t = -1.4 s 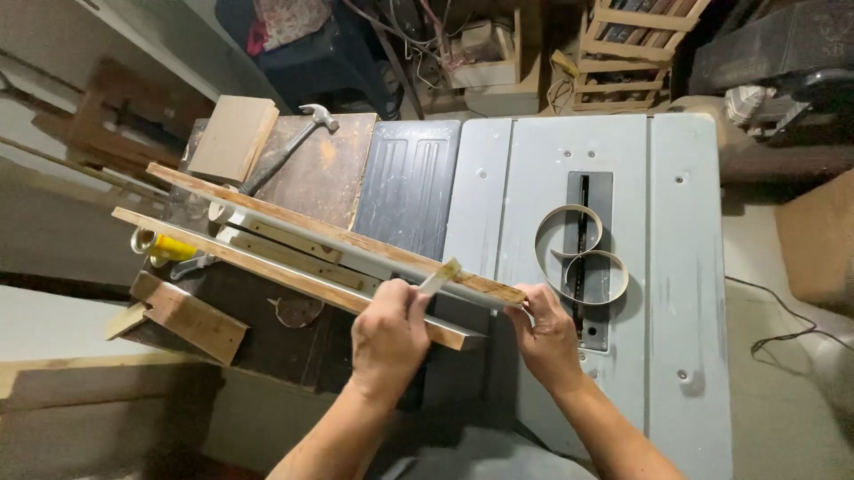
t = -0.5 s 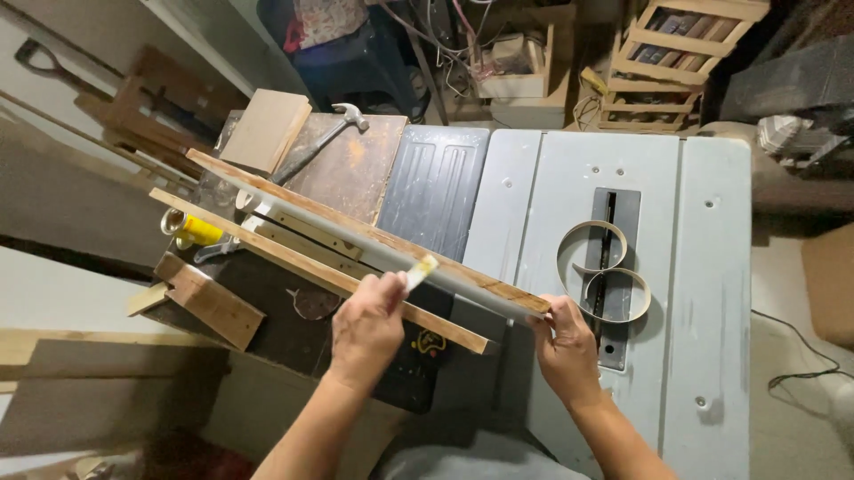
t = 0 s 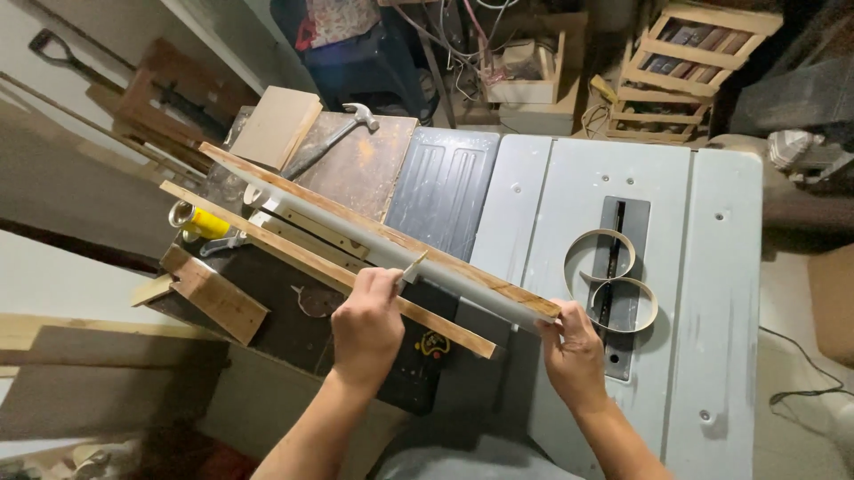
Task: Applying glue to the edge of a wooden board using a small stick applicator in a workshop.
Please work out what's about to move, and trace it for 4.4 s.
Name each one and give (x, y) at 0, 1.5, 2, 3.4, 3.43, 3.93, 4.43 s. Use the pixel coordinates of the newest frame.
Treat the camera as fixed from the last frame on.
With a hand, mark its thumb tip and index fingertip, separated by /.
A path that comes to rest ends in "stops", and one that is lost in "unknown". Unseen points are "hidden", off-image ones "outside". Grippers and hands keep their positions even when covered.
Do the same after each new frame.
small flat glue stick applicator: (411, 268) (531, 314) (431, 272) (382, 247) (392, 253) (350, 238) (328, 224)
left hand: (396, 284)/(400, 277) (495, 323)/(525, 322) (401, 287)/(425, 282) (376, 258)/(374, 251) (380, 261)/(377, 253) (344, 245)/(343, 234) (324, 231)/(323, 228)

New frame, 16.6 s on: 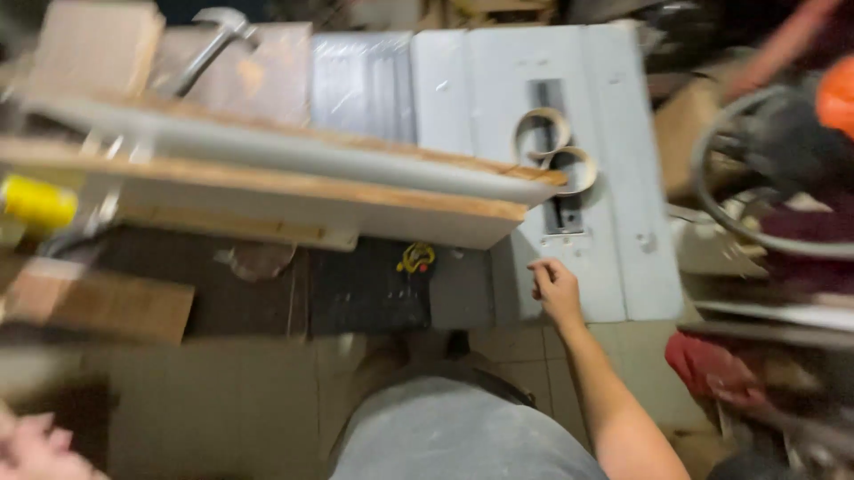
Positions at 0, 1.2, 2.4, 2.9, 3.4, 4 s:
curled beige edge banding strip: hidden hidden (91, 153) outside outside outside
left hand: (38, 430)/(43, 430) outside outside outside outside outside
right hand: (538, 266)/(530, 271) (301, 389)/(311, 401) (103, 189)/(110, 181) outside outside (78, 455)/(69, 446)

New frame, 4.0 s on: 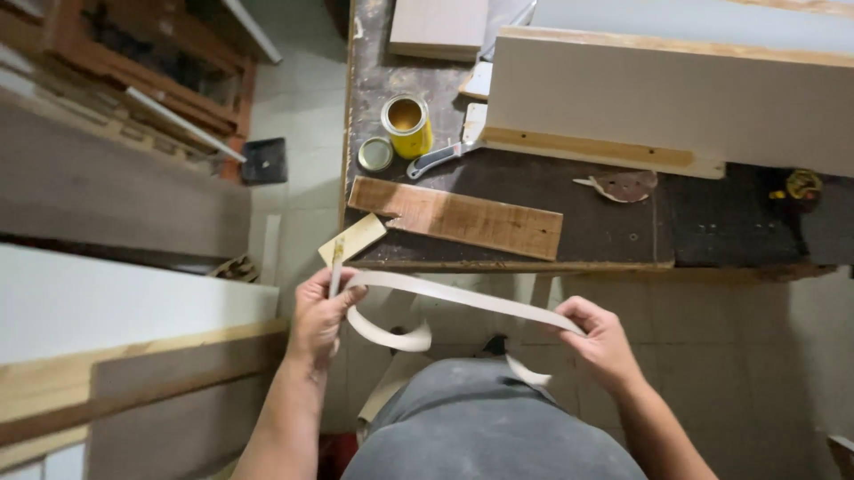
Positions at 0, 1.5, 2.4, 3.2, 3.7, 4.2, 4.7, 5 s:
small flat glue stick applicator: (336, 269) (371, 249) (400, 195) (374, 191) (343, 163) (383, 110) (391, 112) (395, 114)
curled beige edge banding strip: (456, 295) (411, 299) (487, 223) (462, 212) (455, 210) (464, 214) (474, 218) (476, 218)
left hand: (370, 283)/(361, 273) (376, 265)/(370, 285) (408, 202)/(409, 219) (370, 203)/(375, 204) (352, 161)/(346, 172) (374, 113)/(373, 115) (393, 117)/(391, 119) (385, 117)/(390, 119)
right hand: (556, 328)/(550, 319) (430, 312)/(432, 308) (494, 230)/(475, 216) (418, 235)/(402, 214) (397, 245)/(388, 201) stops

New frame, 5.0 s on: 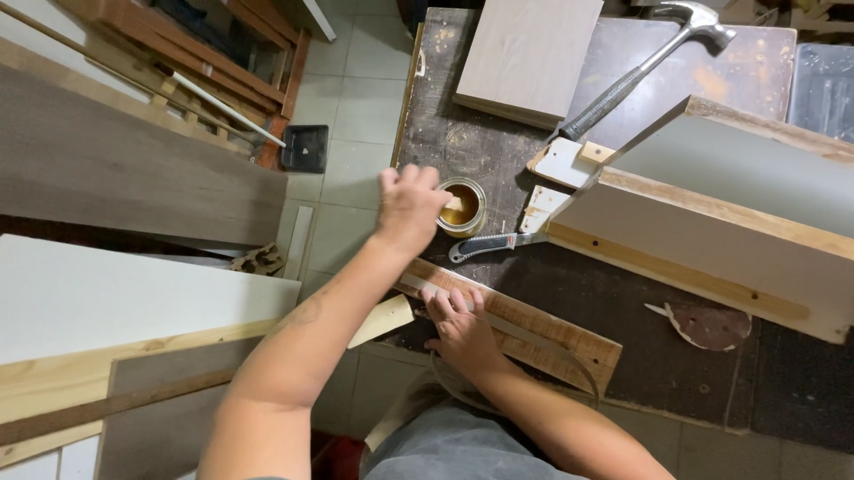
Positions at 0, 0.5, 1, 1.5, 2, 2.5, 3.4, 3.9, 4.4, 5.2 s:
small flat glue stick applicator: (451, 203) (441, 209) (430, 204) (398, 170) (414, 239) (393, 300) (419, 303) (467, 324) (443, 317) (446, 314)
curled beige edge banding strip: (523, 335) (519, 329) (512, 326) (509, 326) (507, 324) (502, 324) (508, 326) (544, 335) (549, 339) (539, 335)
left hand: (438, 205)/(444, 208) (433, 222)/(435, 204) (419, 213)/(427, 200) (406, 200)/(409, 173) (393, 255)/(408, 264) (386, 307)/(389, 307) (415, 316)/(413, 321) (460, 339)/(460, 338) (439, 331)/(440, 322) (443, 325)/(444, 327)
right hand: (428, 349)/(427, 293) (423, 348)/(422, 296) (419, 349)/(419, 295) (419, 348)/(420, 296) (421, 349)/(419, 294) (426, 356)/(416, 297) (492, 365)/(489, 322) (502, 368)/(495, 325) (507, 373)/(499, 331) (516, 375)/(507, 336)

